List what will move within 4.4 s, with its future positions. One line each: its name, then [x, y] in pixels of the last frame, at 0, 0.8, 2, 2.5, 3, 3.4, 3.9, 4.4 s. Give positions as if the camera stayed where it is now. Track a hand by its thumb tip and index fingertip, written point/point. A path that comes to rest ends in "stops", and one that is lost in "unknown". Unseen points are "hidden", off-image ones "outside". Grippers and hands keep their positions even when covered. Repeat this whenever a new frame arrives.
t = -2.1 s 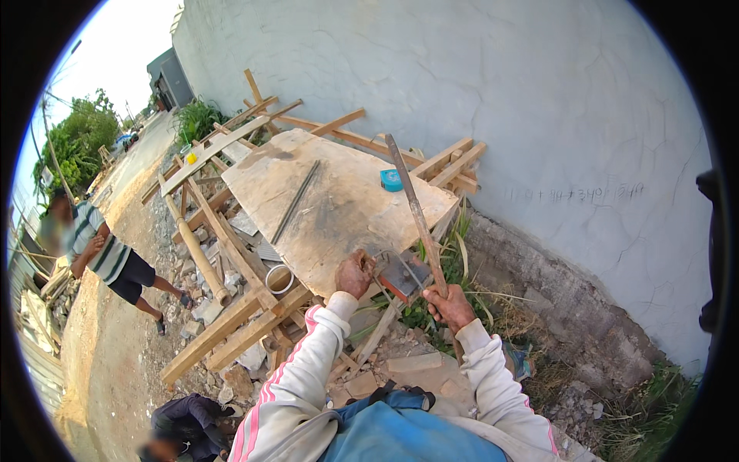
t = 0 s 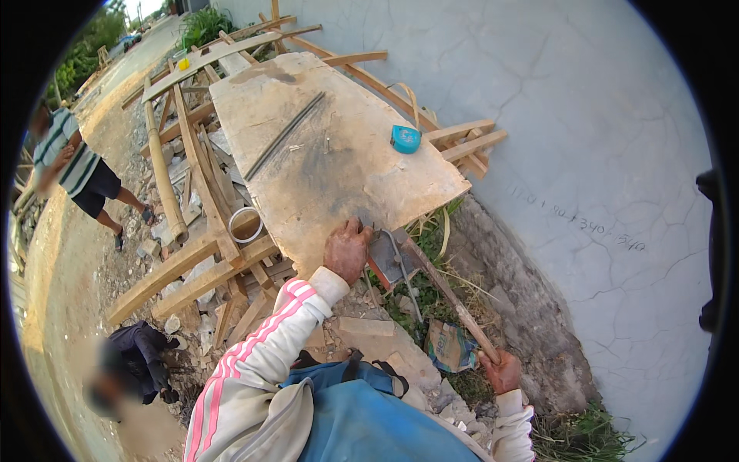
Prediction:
rusty rebar bending wrench: [456, 303] [485, 296] [453, 361] [457, 361] [421, 382] [428, 379] [398, 397] [376, 388]
left hand: [365, 241]/[366, 234] [364, 241]/[367, 231] [368, 238]/[370, 229] [370, 273]/[376, 232] [376, 290]/[374, 238] [379, 294]/[375, 246] [378, 288]/[379, 255] [377, 281]/[381, 254]
right hand: [479, 350]/[486, 355] [517, 306]/[527, 309] [454, 396]/[462, 402] [458, 392]/[472, 399] [409, 413]/[419, 430] [415, 410]/[427, 425] [383, 408]/[392, 428] [364, 401]/[369, 421]

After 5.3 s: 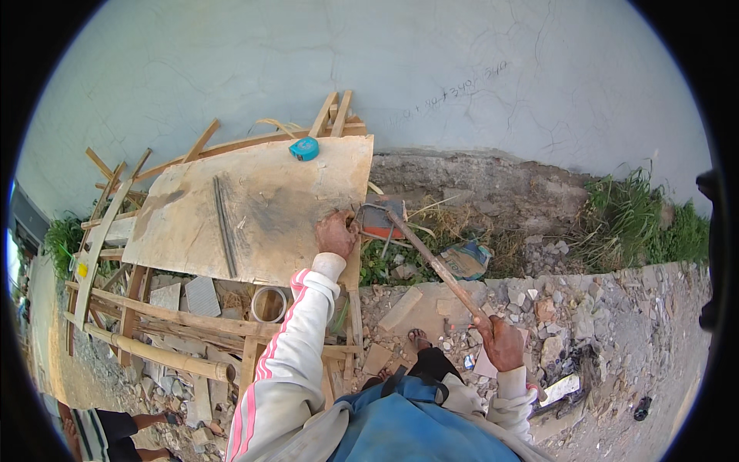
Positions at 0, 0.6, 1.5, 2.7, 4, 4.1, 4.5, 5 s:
rusty rebar bending wrench: [464, 298] [453, 261] [409, 198] [385, 187] [463, 199] [462, 195] [451, 187] [448, 187]
bent steel rebar stirrup: [387, 215] [389, 219] [370, 211] [375, 224] stops
right hand: [477, 322]/[488, 327] [466, 314]/[473, 321] [391, 237]/[389, 240] [396, 221]/[397, 225] [481, 198]/[485, 192] [478, 192]/[483, 186] [466, 178]/[473, 171] [457, 175]/[469, 169]

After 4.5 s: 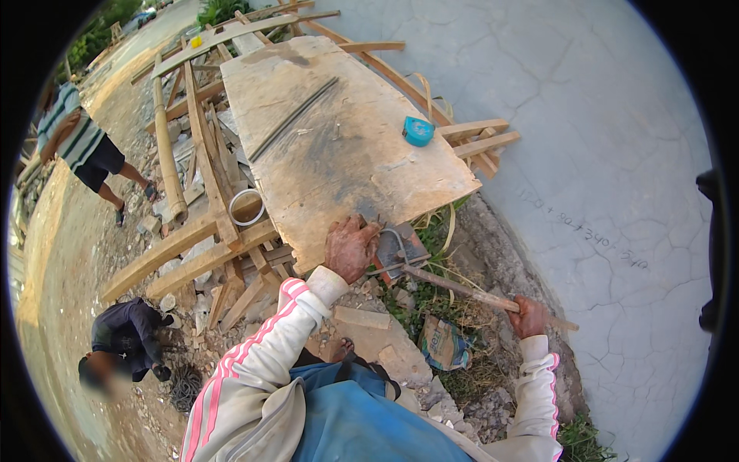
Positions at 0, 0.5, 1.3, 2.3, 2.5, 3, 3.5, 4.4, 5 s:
rusty rebar bending wrench: [487, 298] [485, 295] [485, 297] [443, 351] [448, 355] [452, 356] [397, 384] [371, 364] [464, 327]
left hand: [372, 240]/[378, 227] [371, 240]/[377, 228] [372, 240]/[378, 227] [378, 240]/[384, 227] [381, 241]/[384, 229] [381, 242]/[385, 229] [374, 252]/[374, 243] [381, 351]/[380, 367] [372, 245]/[369, 232]
right hand: [506, 307]/[517, 309] [502, 296]/[516, 304] [501, 297]/[513, 306] [450, 407]/[456, 418] [453, 408]/[460, 415] [457, 412]/[466, 420] [378, 421]/[388, 438] [334, 415]/[339, 428] [394, 389]/[390, 390]

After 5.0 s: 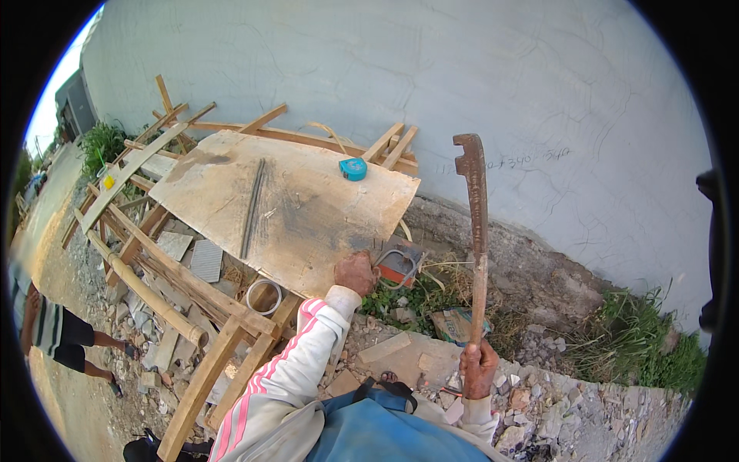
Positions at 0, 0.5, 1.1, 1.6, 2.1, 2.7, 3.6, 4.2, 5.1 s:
rusty rebar bending wrench: [480, 271] [486, 245] [495, 240] [496, 280] [473, 277] [480, 262] [473, 246] [475, 256] [477, 306]
left hand: [375, 269]/[365, 262] [396, 261]/[396, 260] [372, 264]/[368, 260] [363, 262]/[361, 254] [363, 261]/[362, 252] [368, 263]/[367, 255] [367, 264]/[366, 254] [369, 259]/[365, 256] [371, 253]/[369, 250]
right hand: [471, 345]/[467, 353] [491, 306]/[485, 318] [502, 299]/[493, 309] [495, 300]/[487, 305] [487, 290]/[488, 302] [487, 264]/[500, 264] [477, 249]/[493, 242] [479, 260]/[493, 253] [484, 314]/[496, 321]

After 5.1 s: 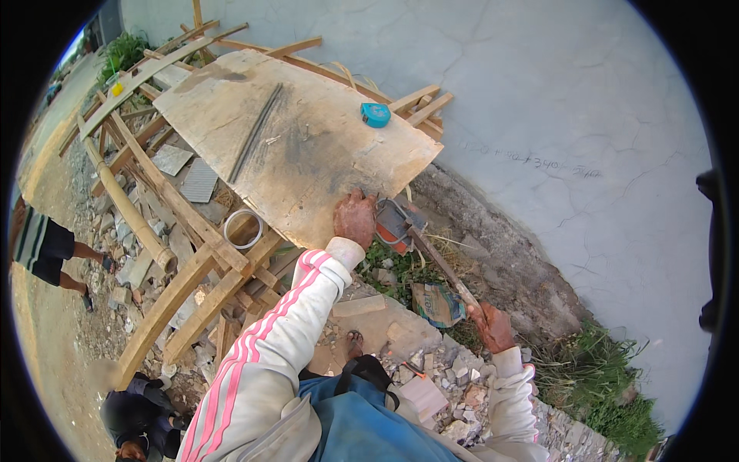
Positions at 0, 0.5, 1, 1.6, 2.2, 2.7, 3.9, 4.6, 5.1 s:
rusty rebar bending wrench: [466, 296] [482, 297] [457, 335] [422, 346] [417, 353] [400, 349] [421, 229] [426, 222] [433, 224]
left hand: [371, 208]/[369, 203] [373, 208]/[373, 204] [382, 210]/[380, 206] [436, 301]/[427, 320] [435, 297]/[426, 319] [419, 297]/[411, 319] [397, 232]/[396, 224] [372, 228]/[384, 237] [385, 241]/[395, 247]
right hand: [471, 307]/[481, 317] [503, 316]/[504, 334] [470, 388]/[476, 405] [415, 400]/[424, 414] [420, 431]/[410, 451] [385, 428]/[379, 439] [405, 233]/[396, 252] [412, 229]/[411, 239] [422, 225]/[419, 229]

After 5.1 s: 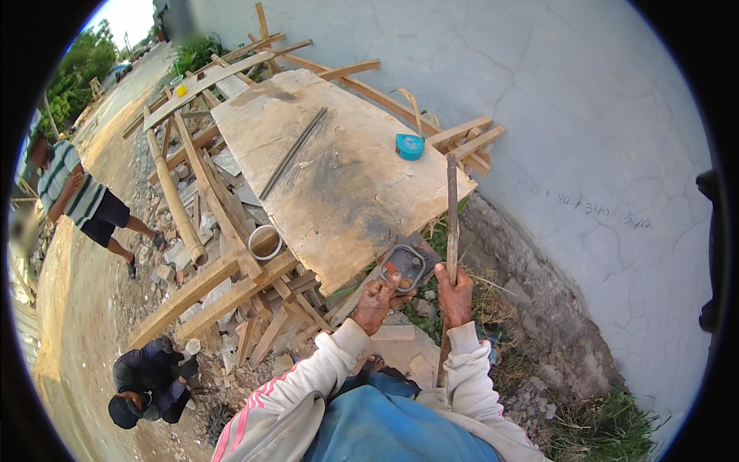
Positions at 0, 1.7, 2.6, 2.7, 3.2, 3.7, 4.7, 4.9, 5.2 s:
rusty rebar bending wrench: [451, 266] [418, 370] [432, 395] [429, 398] [444, 377] [461, 345] [472, 312] [476, 313] [474, 322]
straight steel rebar rod: [292, 152] [292, 152] [303, 145] [304, 148] [315, 188] [430, 256] [418, 256] [422, 257] [423, 261]
left hand: [395, 276]/[406, 284] [271, 353]/[279, 355] [285, 178]/[276, 173] [287, 177]/[277, 174] [313, 232]/[314, 232] [438, 335]/[435, 333] [390, 231]/[394, 220] [391, 234]/[397, 220] [393, 232]/[401, 220]
right hand: [438, 265]/[438, 269] [424, 377]/[429, 386] [416, 391]/[417, 398] [414, 394]/[416, 400] [426, 364]/[423, 364] [436, 343]/[438, 337] [456, 322]/[457, 319] [458, 322]/[457, 321] [455, 328]/[455, 328]

